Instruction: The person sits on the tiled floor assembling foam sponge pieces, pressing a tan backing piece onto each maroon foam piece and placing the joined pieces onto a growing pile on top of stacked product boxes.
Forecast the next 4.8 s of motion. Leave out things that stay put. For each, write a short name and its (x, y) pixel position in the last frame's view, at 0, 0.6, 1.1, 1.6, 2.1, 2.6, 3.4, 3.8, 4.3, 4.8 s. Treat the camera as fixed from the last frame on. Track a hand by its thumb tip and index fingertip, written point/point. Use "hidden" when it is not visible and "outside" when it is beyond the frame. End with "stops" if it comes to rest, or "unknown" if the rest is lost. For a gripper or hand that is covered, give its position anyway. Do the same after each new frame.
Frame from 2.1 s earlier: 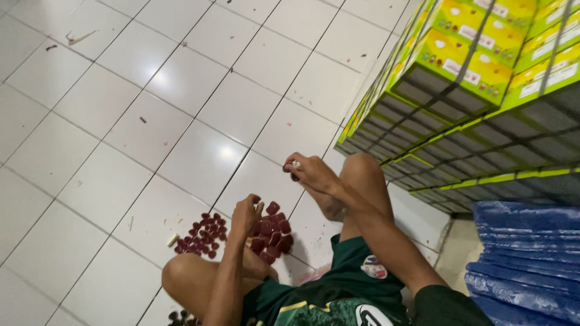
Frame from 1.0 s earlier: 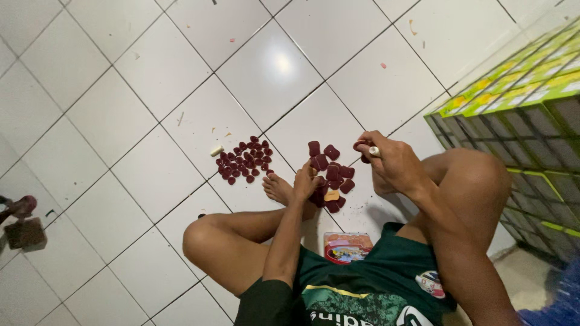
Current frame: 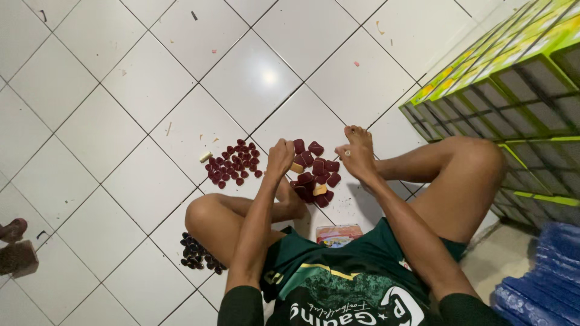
large bunch of maroon and tan foam pieces: (314, 172) (316, 170) (313, 135) (316, 135) (334, 126) (327, 138) (345, 138) (513, 140) outside outside
left hand: (292, 138)/(290, 145) (303, 170)/(297, 162) (305, 140)/(290, 131) (315, 133)/(314, 127) (319, 111)/(296, 98) (324, 120)/(323, 110) (312, 109)/(306, 104) (491, 57)/(498, 26) outside outside
right hand: (331, 145)/(334, 148) (316, 193)/(339, 175) (308, 156)/(334, 117) (314, 139)/(312, 121) (327, 129)/(335, 117) (332, 139)/(331, 125) (338, 137)/(347, 128) (500, 128)/(540, 113) outside outside

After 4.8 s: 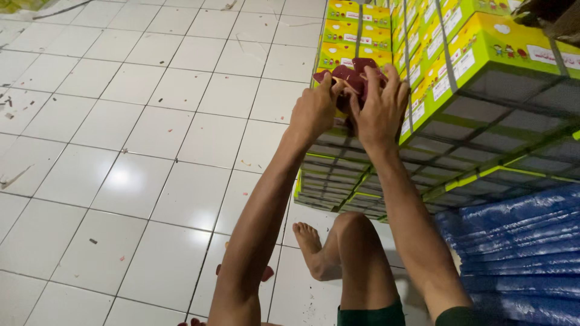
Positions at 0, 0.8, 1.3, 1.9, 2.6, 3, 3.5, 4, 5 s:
small white thread spool: hidden hidden hidden hidden hidden (364, 131) (365, 104) (359, 129) (286, 225)
small bunch of maroon and tan foam pieces: (238, 272) (238, 272) (241, 275) (256, 271) (260, 231) (352, 114) (361, 95) (360, 96) hidden
left hand: (339, 87)/(329, 76) (220, 267)/(209, 254) (238, 279)/(236, 272) (254, 270)/(254, 269) (261, 232)/(263, 227) (347, 118)/(351, 100) (353, 81)/(354, 54) (332, 86)/(332, 70) (172, 274)/(167, 267)
right hand: (350, 95)/(367, 69) (245, 262)/(256, 226) (244, 297)/(247, 254) (265, 277)/(262, 262) (268, 242)/(268, 232) (348, 135)/(356, 121) (363, 115)/(386, 73) (359, 128)/(371, 92) (267, 222)/(269, 217)

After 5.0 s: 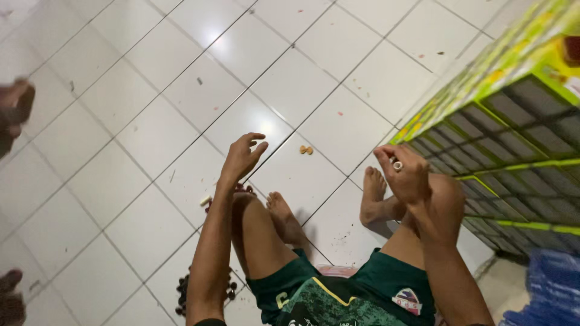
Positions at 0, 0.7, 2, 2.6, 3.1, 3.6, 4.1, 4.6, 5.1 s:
small white thread spool: (397, 165) hidden hidden hidden (335, 163) (322, 148) (308, 133) (402, 172) hidden
pile of small maroon bows: hidden (232, 208) (276, 164) (295, 154) (295, 149) (294, 150) (292, 142) (303, 142) (303, 142)
left hand: (265, 145)/(261, 137) (238, 218)/(207, 211) (273, 163)/(267, 153) (255, 188)/(237, 186) (275, 154)/(267, 151) (286, 162)/(264, 147) (291, 156)/(272, 138) (345, 125)/(341, 106) outside
right hand: (381, 151)/(384, 147) (298, 142)/(299, 136) (276, 183)/(274, 184) (319, 156)/(323, 152) (325, 154)/(324, 155) (314, 126)/(313, 111) (304, 131)/(300, 127) (391, 160)/(386, 158) (416, 151)/(420, 155)

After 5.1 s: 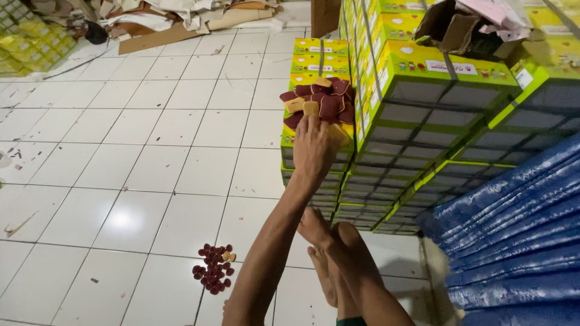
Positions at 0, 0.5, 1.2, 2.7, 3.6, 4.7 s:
small white thread spool: hidden hidden (276, 245) (280, 267) (288, 269) (279, 266)
maroon foam piece with tan backing: (337, 134) (291, 207) (259, 250) (258, 275) (265, 272) (255, 264)
left hand: (336, 136)/(326, 126) (289, 207)/(285, 199) (238, 263)/(237, 253) (245, 288)/(226, 287) (253, 288)/(251, 277) (243, 278)/(245, 273)
right hand: (291, 215)/(298, 216) (291, 216)/(289, 215) (258, 251)/(251, 245) (262, 285)/(256, 263) (266, 275)/(260, 274) (257, 265)/(252, 263)

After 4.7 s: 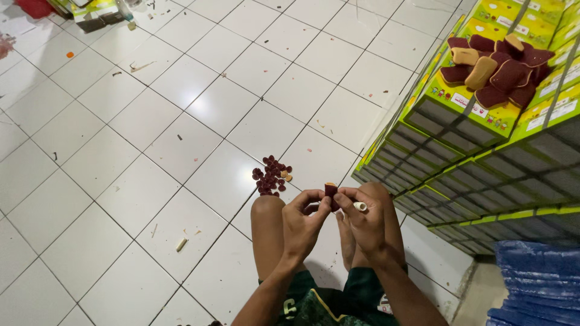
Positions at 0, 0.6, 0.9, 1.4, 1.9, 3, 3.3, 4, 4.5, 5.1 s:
small white thread spool: (360, 207) (368, 211) (371, 206) (370, 205) (366, 199) (373, 207) (362, 214) (366, 219) (365, 208) (364, 212)
maroon foam piece with tan backing: (331, 195) (336, 189) (340, 191) (340, 195) (341, 190) (349, 197) (338, 197) (340, 206) (340, 210) (337, 195)
left hand: (329, 199)/(330, 196) (335, 194)/(330, 192) (338, 197)/(335, 194) (337, 200)/(335, 196) (340, 195)/(337, 192) (344, 205)/(342, 200) (337, 209)/(332, 199) (336, 211)/(335, 202) (334, 222)/(341, 209) (332, 201)/(334, 196)
right hand: (341, 195)/(334, 192) (344, 201)/(342, 195) (346, 200)/(344, 195) (345, 202)/(343, 196) (346, 194)/(341, 192) (350, 202)/(354, 193) (342, 210)/(341, 188) (341, 210)/(343, 201) (348, 211)/(347, 203) (343, 203)/(350, 195)

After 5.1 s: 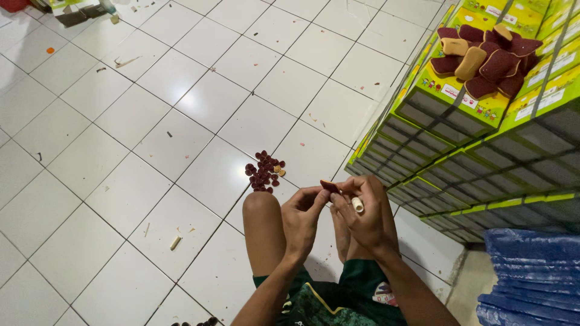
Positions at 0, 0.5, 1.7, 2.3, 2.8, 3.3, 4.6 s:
small white thread spool: (357, 205) (358, 201) (361, 197) (366, 196) (361, 203) (363, 218) (435, 181)
maroon foam piece with tan backing: (330, 188) (327, 185) (329, 189) (333, 184) (329, 194) (338, 206) (377, 209)
left hand: (325, 194)/(326, 189) (327, 191)/(324, 187) (326, 192)/(327, 189) (332, 195)/(332, 186) (330, 205)/(324, 196) (337, 216)/(328, 202) (372, 219)/(373, 213)
right hand: (336, 196)/(343, 187) (334, 192)/(334, 185) (333, 195)/(331, 190) (339, 190)/(338, 186) (340, 211)/(339, 184) (337, 211)/(340, 200) (408, 167)/(394, 160)

